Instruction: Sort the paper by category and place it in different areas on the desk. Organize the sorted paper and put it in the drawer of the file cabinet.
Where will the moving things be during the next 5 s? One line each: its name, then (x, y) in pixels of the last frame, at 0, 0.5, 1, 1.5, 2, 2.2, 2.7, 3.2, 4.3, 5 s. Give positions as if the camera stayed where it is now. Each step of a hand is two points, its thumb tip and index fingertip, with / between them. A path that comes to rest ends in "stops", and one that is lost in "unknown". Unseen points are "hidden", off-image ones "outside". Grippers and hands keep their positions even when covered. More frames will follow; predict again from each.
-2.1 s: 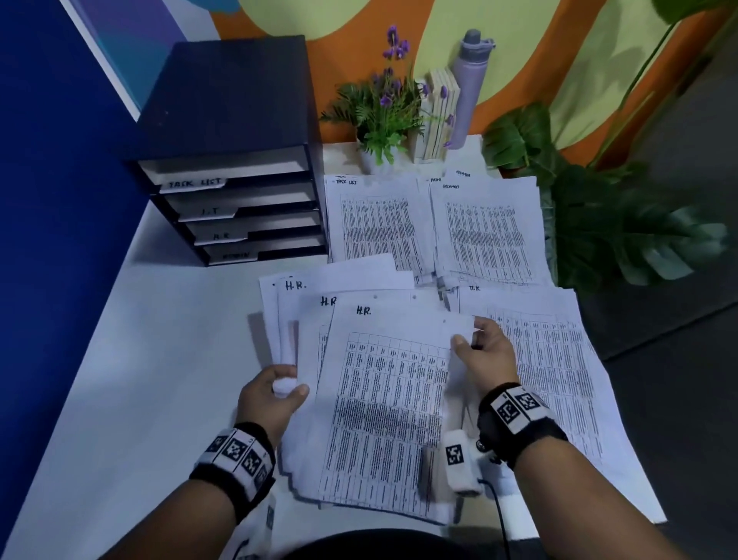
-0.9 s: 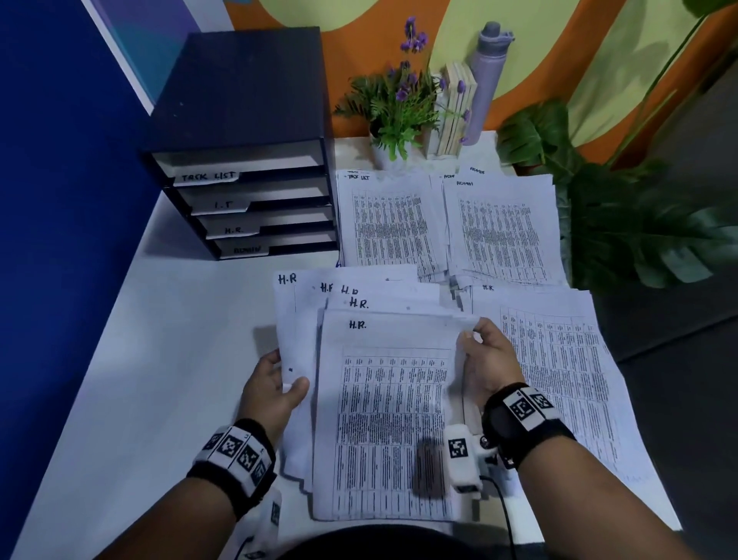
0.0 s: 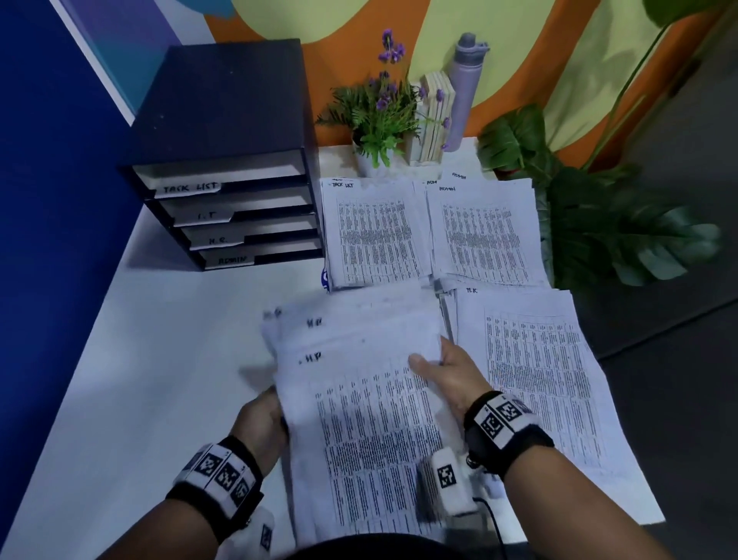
paper stack marked H.R.: (369, 421) (463, 385) (535, 372) stops
paper stack marked I.T.: (323, 311) (323, 311) (380, 400) (340, 409) (223, 295) (189, 285) (182, 345) (191, 346) (197, 316) (205, 320)
left hand: (291, 378)/(315, 378) (345, 347)/(339, 331) (327, 382)/(283, 366) (298, 395)/(293, 393) (212, 330)/(189, 301) (155, 316)/(130, 280) (161, 323)/(111, 277) (178, 321)/(166, 297) (139, 285)/(127, 278) (162, 313)/(138, 281)
right hand: (407, 360)/(405, 345) (528, 322)/(525, 300) (460, 343)/(452, 330) (390, 370)/(394, 364) (293, 299)/(312, 253) (280, 302)/(287, 250) (288, 302)/(251, 247) (270, 305)/(222, 236) (305, 284)/(273, 214) (285, 302)/(293, 244)

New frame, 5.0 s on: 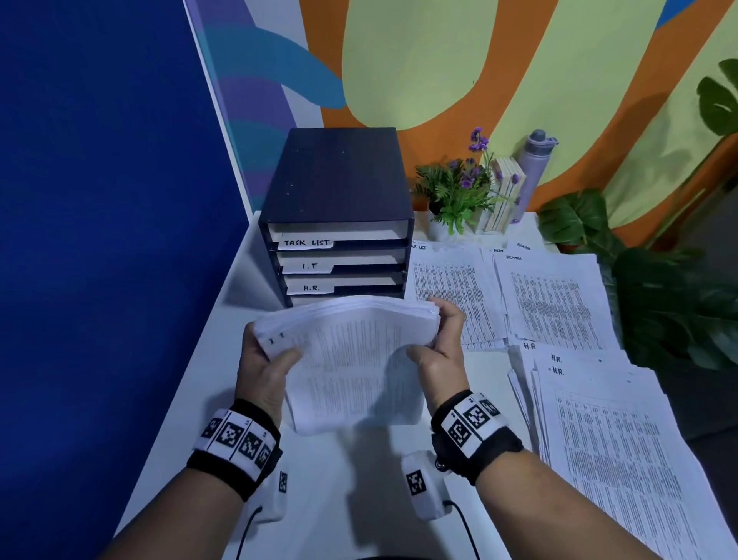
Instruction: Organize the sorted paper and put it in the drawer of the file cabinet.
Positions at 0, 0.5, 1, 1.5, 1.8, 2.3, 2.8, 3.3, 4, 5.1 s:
paper stack marked H.R.: (617, 453) (617, 453) (617, 453) (617, 453) (617, 453) (617, 453) (590, 471) (491, 466) (419, 357) (410, 370)
paper stack marked I.T.: (352, 363) (337, 361) (345, 329) (342, 275) (349, 260) (343, 260) stops
left hand: (302, 352)/(284, 321) (282, 333)/(277, 318) (307, 381)/(304, 357) (300, 283)/(291, 278) (310, 271)/(311, 262) (364, 349)/(356, 332) (469, 408)/(460, 394) (451, 392)/(439, 399) (388, 344)/(349, 309) (366, 363)/(344, 333)
right hand: (411, 353)/(427, 303) (394, 354)/(391, 339) (394, 315)/(405, 303) (397, 289)/(397, 278) (389, 281)/(387, 260) (512, 359)/(500, 344) (617, 439)/(666, 419) (553, 438)/(561, 425) (479, 340)/(511, 294) (472, 348)/(501, 297)

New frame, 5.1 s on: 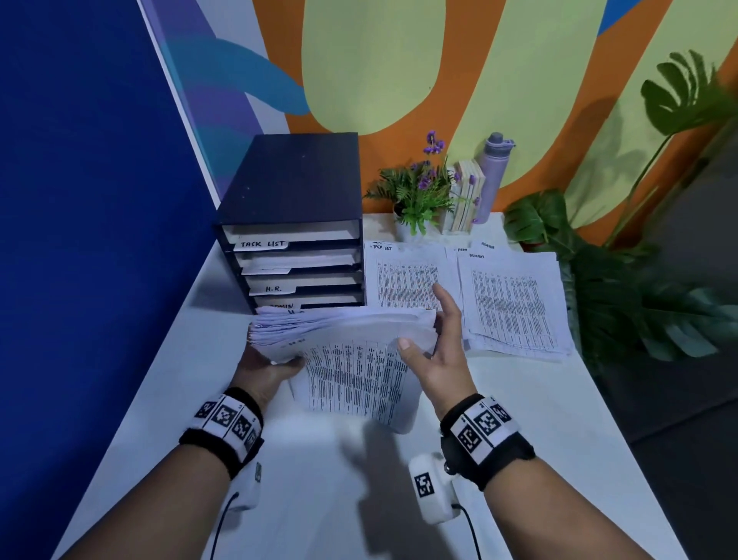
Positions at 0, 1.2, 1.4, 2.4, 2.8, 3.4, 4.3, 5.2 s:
paper stack marked H.R.: (352, 364) (336, 369) (338, 363) (341, 351) (330, 358) (301, 346) (306, 298) (304, 283)
left hand: (308, 357)/(289, 329) (296, 331)/(286, 324) (284, 319)/(274, 313) (295, 345)/(284, 315) (285, 356)/(283, 342) (263, 380)/(262, 364) (263, 307)/(264, 306) (323, 318)/(325, 318)
right hand: (402, 339)/(427, 290) (382, 316)/(368, 285) (393, 321)/(396, 296) (390, 322)/(405, 298) (380, 337)/(383, 327) (345, 320)/(348, 312) (351, 304)/(355, 290) (447, 314)/(440, 302)

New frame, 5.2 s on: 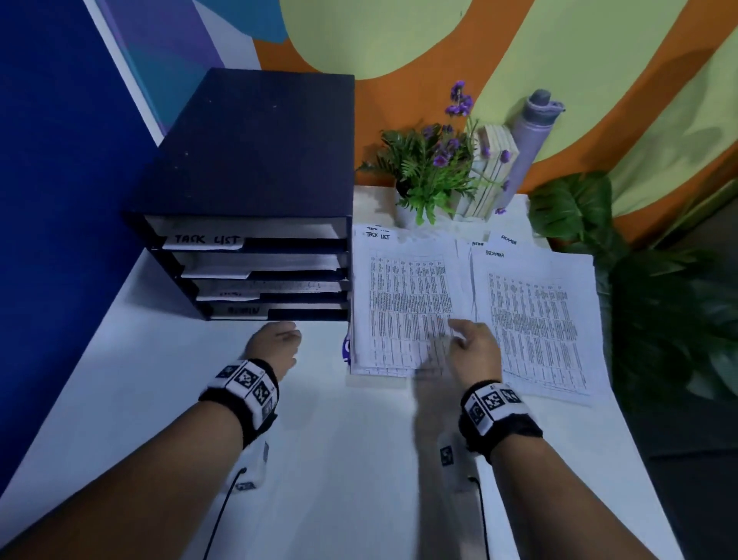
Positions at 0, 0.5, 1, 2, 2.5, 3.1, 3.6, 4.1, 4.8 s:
paper stack marked Admin: (534, 320) (528, 320) (526, 313) (459, 401) (406, 415) (414, 421) (442, 397) (417, 415) (415, 424)
paper stack marked Task List: (409, 304) (444, 309) (445, 308) (306, 472) (199, 529) (176, 505) stops
left hand: (295, 335)/(297, 337) (384, 326)/(365, 343) (390, 343)/(368, 338) (247, 500)/(232, 488) (116, 551)/(99, 477) (339, 463)/(337, 432) (385, 418)/(346, 380) (356, 426)/(334, 400) (377, 431)/(345, 377)
right hand: (458, 341)/(449, 322) (582, 363)/(613, 346) (578, 357)/(599, 332) (536, 444)/(541, 426) (467, 467)/(479, 442) (472, 437)/(481, 425) (505, 426)/(504, 398) (486, 434)/(498, 391) (515, 396)/(503, 339)

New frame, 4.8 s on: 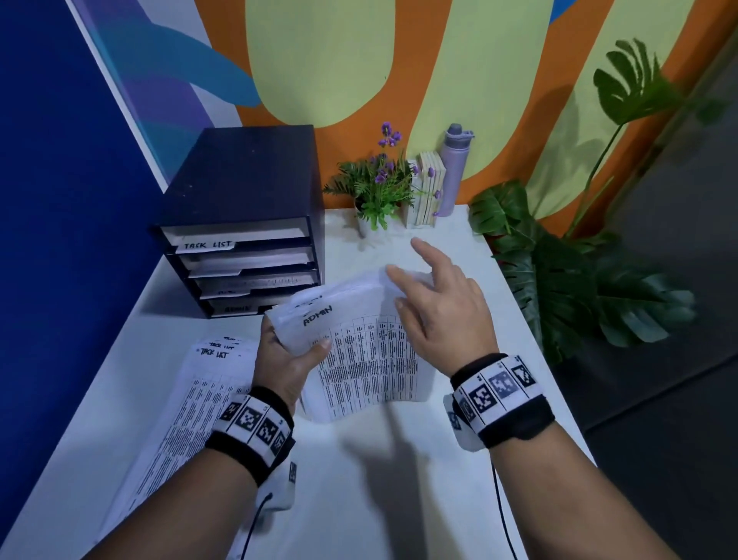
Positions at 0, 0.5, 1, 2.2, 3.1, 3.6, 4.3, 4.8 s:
paper stack marked Admin: (360, 346) (364, 343) (366, 351) (317, 382) (262, 353) (267, 312) (259, 303) (259, 303)
paper stack marked Task List: (190, 421) (190, 421) (190, 421) (190, 421) (190, 421) (190, 421) (192, 410) (237, 425)
left hand: (331, 347)/(305, 309) (322, 319)/(303, 297) (283, 285)/(287, 284) (270, 378)/(265, 358) (204, 369)/(210, 366) (225, 318)/(228, 315) (185, 388)/(169, 380) (225, 409)/(219, 410)
right hand: (406, 300)/(394, 265) (416, 337)/(441, 289) (416, 352)/(439, 305) (367, 338)/(366, 327) (311, 328)/(315, 324) (312, 323)/(299, 312) (296, 329)/(305, 326) (317, 394)/(319, 395)

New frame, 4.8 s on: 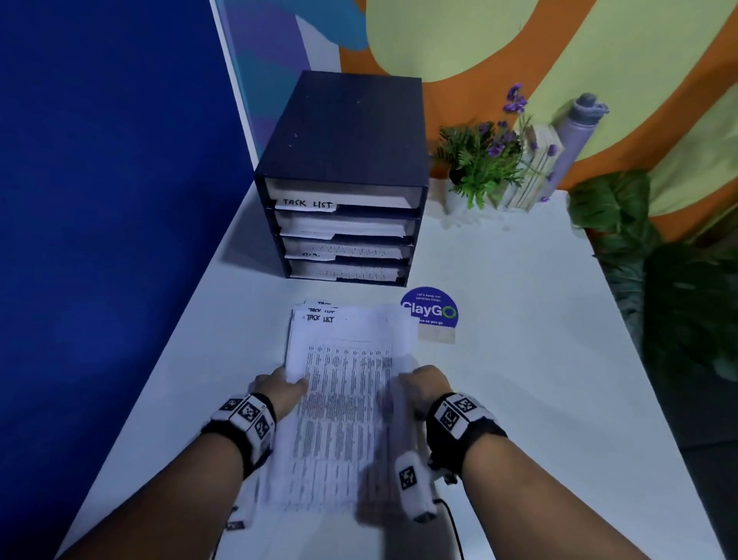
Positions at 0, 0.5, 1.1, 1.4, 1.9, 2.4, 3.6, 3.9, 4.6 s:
paper stack marked Task List: (343, 406) (385, 360) (425, 389) (424, 373) (419, 350) (365, 340) (334, 193) (334, 184) (333, 177)
left hand: (308, 377)/(297, 374) (327, 346)/(319, 330) (346, 298)/(317, 279) (346, 315)/(314, 280) (325, 269)/(318, 269) (303, 317)/(299, 300) (289, 213)/(294, 209) (285, 200)/(278, 197) (303, 201)/(290, 196)
right hand: (400, 378)/(406, 380) (434, 353)/(429, 334) (465, 300)/(457, 256) (456, 329)/(481, 276) (443, 330)/(448, 307) (419, 276)/(416, 269) (396, 222)/(396, 200) (394, 215)/(397, 193) (394, 237)/(390, 206)

